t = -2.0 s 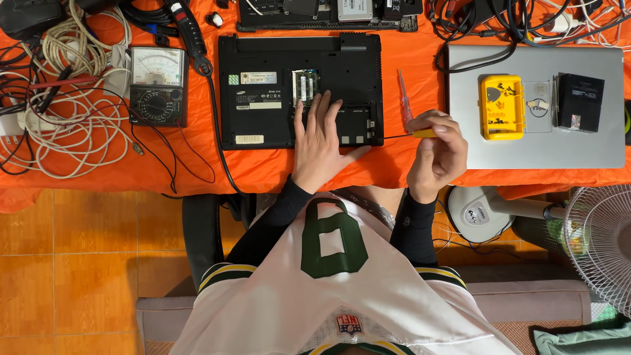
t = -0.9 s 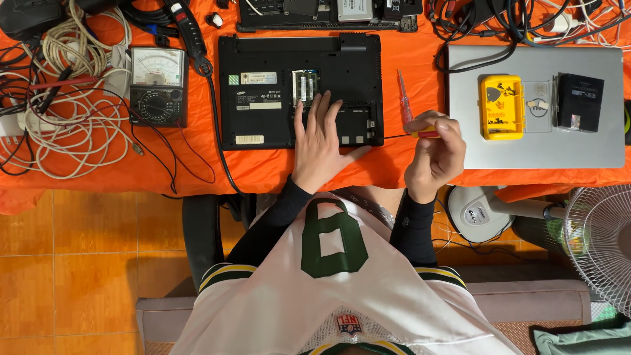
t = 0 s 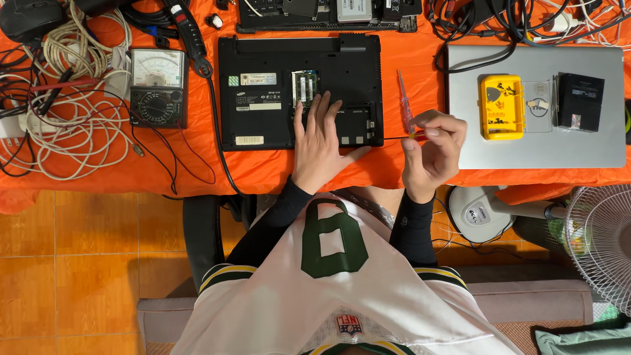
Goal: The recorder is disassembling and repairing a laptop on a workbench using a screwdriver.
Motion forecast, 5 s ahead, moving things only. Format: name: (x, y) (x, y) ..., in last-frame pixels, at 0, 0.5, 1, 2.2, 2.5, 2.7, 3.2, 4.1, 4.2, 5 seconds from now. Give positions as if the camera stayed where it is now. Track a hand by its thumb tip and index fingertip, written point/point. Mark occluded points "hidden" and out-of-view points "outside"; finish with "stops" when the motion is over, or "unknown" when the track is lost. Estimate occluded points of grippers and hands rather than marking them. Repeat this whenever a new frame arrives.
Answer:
right hand: (406, 136)/(428, 126) (420, 139)/(439, 120) (420, 136)/(436, 119) (426, 139)/(443, 124) (410, 133)/(436, 125) (429, 135)/(446, 123) (421, 136)/(440, 131) (429, 141)/(442, 126) (417, 141)/(437, 127) (404, 137)/(426, 127)

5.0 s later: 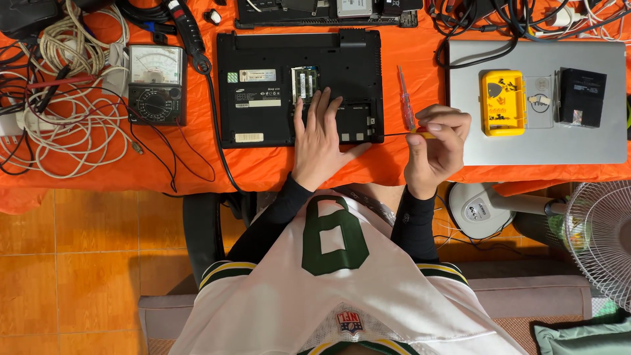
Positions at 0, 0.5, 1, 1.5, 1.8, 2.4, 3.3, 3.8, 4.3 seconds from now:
right hand: (406, 134)/(428, 124) (410, 133)/(429, 119) (419, 134)/(437, 118) (419, 134)/(434, 121) (419, 136)/(437, 119) (421, 137)/(437, 122) (413, 133)/(438, 122) (420, 135)/(441, 118) (422, 136)/(446, 117)

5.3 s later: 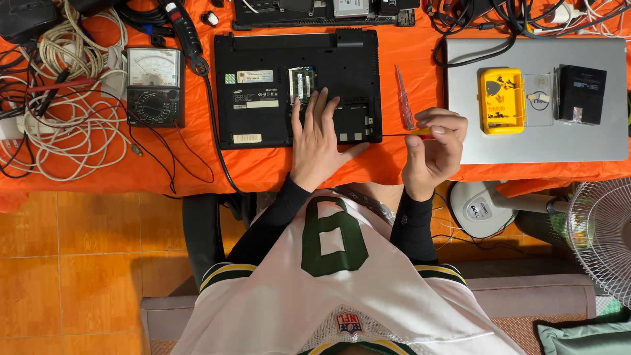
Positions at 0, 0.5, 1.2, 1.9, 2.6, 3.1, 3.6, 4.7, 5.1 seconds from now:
right hand: (404, 135)/(431, 124) (421, 138)/(442, 121) (418, 139)/(437, 125) (419, 136)/(435, 123) (417, 136)/(433, 125) (408, 134)/(426, 126) (413, 137)/(430, 128) (412, 131)/(429, 117) (425, 124)/(447, 107)

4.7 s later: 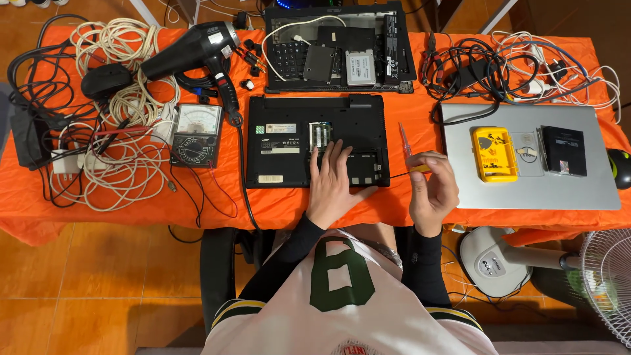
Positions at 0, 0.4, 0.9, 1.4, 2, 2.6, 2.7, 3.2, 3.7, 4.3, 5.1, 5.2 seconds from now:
yellow and red handled screwdriver: (416, 170) (417, 166) (414, 169) (414, 172) (415, 167) (422, 166) (423, 168) (425, 168) (424, 168) (391, 145) (393, 161) (397, 157)
left hand: (376, 189)/(346, 148) (375, 190)/(345, 149) (360, 195)/(330, 163) (356, 197)/(329, 166) (353, 197)/(331, 169) (350, 194)/(342, 181) (350, 192)/(342, 182) (350, 192)/(342, 182) (349, 192)/(342, 183) (379, 225)/(361, 181) (351, 215)/(359, 183) (351, 217)/(359, 184)
right hand: (411, 171)/(424, 158) (422, 165)/(438, 151) (420, 166)/(436, 150) (412, 168)/(433, 155) (418, 168)/(434, 148) (424, 167)/(441, 152) (426, 169)/(446, 155) (428, 169)/(453, 156) (426, 170)/(448, 157) (392, 146)/(394, 130) (393, 157)/(407, 141) (400, 155)/(413, 136)

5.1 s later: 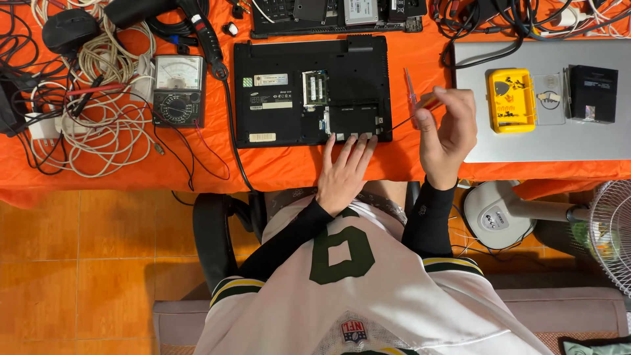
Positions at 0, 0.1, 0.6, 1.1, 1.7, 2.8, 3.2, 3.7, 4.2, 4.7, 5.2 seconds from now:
yellow and red handled screwdriver: (414, 115) (419, 110) (422, 116) (424, 115) (425, 115) (428, 115) (431, 114) (431, 115) (432, 115) (430, 114) (437, 115)
right hand: (414, 110)/(433, 91) (422, 108)/(441, 84) (427, 113)/(445, 89) (431, 113)/(451, 86) (433, 111)/(456, 84) (438, 110)/(454, 100) (438, 110)/(458, 97) (437, 109)/(456, 99) (437, 109)/(456, 97) (433, 108)/(455, 94) (441, 110)/(462, 97)

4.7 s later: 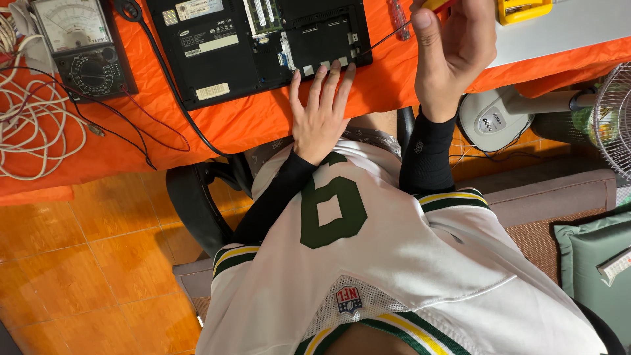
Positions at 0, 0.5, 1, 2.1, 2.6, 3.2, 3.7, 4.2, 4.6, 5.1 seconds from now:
yellow and red handled screwdriver: (412, 20) (421, 19) (415, 19) (399, 22) (407, 17) (403, 16) (401, 18) (399, 20) (400, 24) (401, 25)
right hand: (415, 10)/outside (426, 10)/outside (414, 11)/outside (394, 11)/outside (406, 12)/outside (396, 14)/outside (387, 18)/outside (386, 21)/outside (402, 18)/outside (401, 18)/outside

